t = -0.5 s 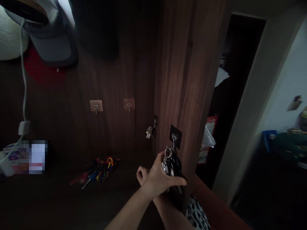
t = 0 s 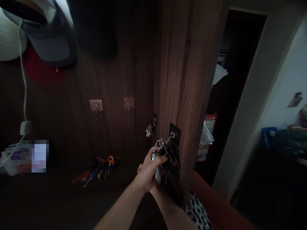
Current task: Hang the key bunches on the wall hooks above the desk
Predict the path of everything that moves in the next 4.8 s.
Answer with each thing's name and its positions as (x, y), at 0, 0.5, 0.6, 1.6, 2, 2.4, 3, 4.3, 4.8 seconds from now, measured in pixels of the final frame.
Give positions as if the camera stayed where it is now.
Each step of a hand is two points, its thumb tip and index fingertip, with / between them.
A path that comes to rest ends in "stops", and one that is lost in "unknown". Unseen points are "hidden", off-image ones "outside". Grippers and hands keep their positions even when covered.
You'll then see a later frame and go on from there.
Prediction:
large key bunch with grey fob: (162, 161) (155, 156) (154, 150) (147, 134) (146, 139) (147, 146) (151, 154) (116, 169) (116, 169)
left hand: (166, 158)/(163, 152) (167, 158)/(165, 149) (164, 154)/(164, 145) (153, 139)/(156, 132) (154, 145)/(155, 140) (154, 148)/(157, 145) (161, 153)/(162, 145) (126, 154)/(127, 146) (156, 131)/(152, 130)

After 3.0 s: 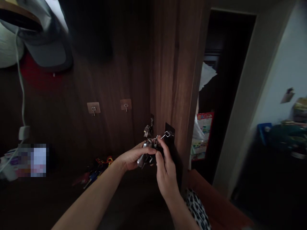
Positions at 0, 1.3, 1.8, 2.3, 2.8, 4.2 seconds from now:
large key bunch with grey fob: (149, 153) (115, 170) stops
small silver key bunch: (147, 131) (147, 131) (147, 129) (143, 125) (145, 120) (126, 162)
left hand: (156, 152)/(158, 145) (125, 155)/(125, 147) (153, 131)/(150, 131) (150, 130)/(146, 126) (146, 126)/(148, 121) (102, 174)/(103, 167)
right hand: (159, 152)/(159, 138) (157, 168)/(157, 154) (154, 145)/(153, 138) (148, 127)/(149, 124) (152, 124)/(146, 126) (124, 169)/(123, 164)

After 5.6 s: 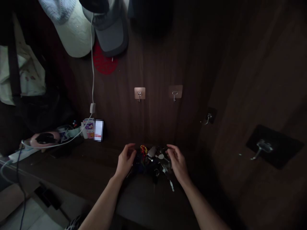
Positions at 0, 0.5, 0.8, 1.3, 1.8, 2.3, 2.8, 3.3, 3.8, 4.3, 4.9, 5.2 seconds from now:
keys with red beaded lanyard: hidden hidden hidden hidden hidden hidden hidden (139, 149) (133, 147) (143, 149) (158, 155) (159, 157)
left hand: (135, 152)/(135, 146) (131, 140)/(137, 157) (129, 135)/(140, 152) (124, 135)/(136, 149) (127, 143)/(128, 141) (135, 152)/(134, 152) (138, 148)/(138, 147) (139, 140)/(139, 142) (128, 136)/(129, 137) (140, 138)/(140, 140) (148, 145)/(150, 145) (152, 148)/(157, 152)
right hand: (168, 149)/(167, 146) (197, 147)/(187, 165) (190, 142)/(180, 160) (188, 143)/(176, 158) (169, 148)/(164, 145) (167, 153)/(162, 151) (165, 154)/(160, 153) (160, 154)/(154, 150) (152, 158)/(151, 156) (148, 155)/(146, 149) (163, 146)/(160, 147) (162, 147)/(160, 147)

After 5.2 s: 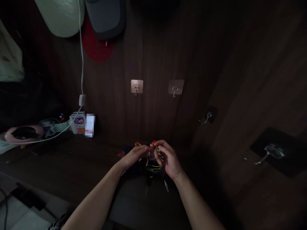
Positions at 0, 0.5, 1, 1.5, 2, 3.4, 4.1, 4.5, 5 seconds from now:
keys with red beaded lanyard: (155, 157) (157, 161) (155, 161) (155, 161) (155, 161) (177, 99) (177, 109) (173, 114) (172, 113)
left hand: (148, 147)/(153, 150) (148, 152)/(151, 142) (148, 151)/(148, 141) (150, 153)/(149, 142) (146, 147)/(146, 139) (143, 148)/(145, 148) stops
right hand: (159, 147)/(157, 146) (163, 145)/(163, 142) (154, 148)/(152, 146) (154, 148)/(152, 149) (158, 148)/(155, 144) (172, 89)/(171, 86) (179, 102)/(180, 102) (174, 118)/(177, 114) (171, 137)/(172, 131)

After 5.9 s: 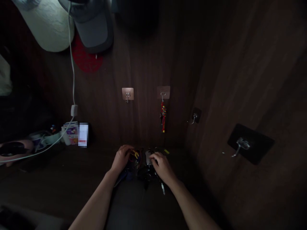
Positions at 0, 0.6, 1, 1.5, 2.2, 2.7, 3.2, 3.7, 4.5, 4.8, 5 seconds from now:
keys with red cord: hidden hidden hidden (129, 149) (136, 151) (146, 153) (145, 150) (146, 149) (146, 155) (144, 153) (140, 155)
left hand: (129, 151)/(134, 149) (130, 151)/(131, 148) (127, 146)/(127, 149) (125, 141)/(125, 143) (130, 143)/(131, 145) (141, 149)/(144, 153) (144, 155)/(143, 151) (144, 152)/(143, 152) (146, 154)/(149, 150) (142, 150)/(142, 153) (138, 148)/(138, 152)
right hand: (153, 159)/(148, 159) (146, 162)/(145, 166) (145, 162)/(144, 166) (146, 159)/(143, 162) (139, 157)/(139, 155) (149, 147)/(148, 148) (148, 148)/(150, 148) (151, 146)/(150, 142) (150, 148)/(149, 147) (148, 149)/(147, 147) (144, 152)/(144, 150)

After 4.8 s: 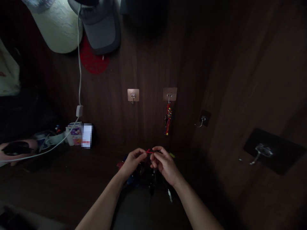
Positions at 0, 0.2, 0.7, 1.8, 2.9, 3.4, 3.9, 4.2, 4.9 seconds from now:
keys with red cord: (151, 157) (146, 158) (144, 157) (172, 110) (166, 119) stops
left hand: (148, 154)/(148, 157) (144, 151)/(143, 155) (143, 149)/(142, 153) (137, 151)/(138, 150) (137, 151)/(138, 150) (135, 150)/(136, 149) (128, 148)/(130, 147) (128, 149)/(129, 151) (139, 150)/(139, 154)
right hand: (154, 153)/(153, 150) (150, 155)/(150, 154) (148, 157)/(148, 158) (173, 104)/(174, 106) (169, 126)/(170, 125) (168, 148)/(167, 146) (166, 156)/(163, 155) (164, 158)/(161, 157) (161, 159)/(157, 159)

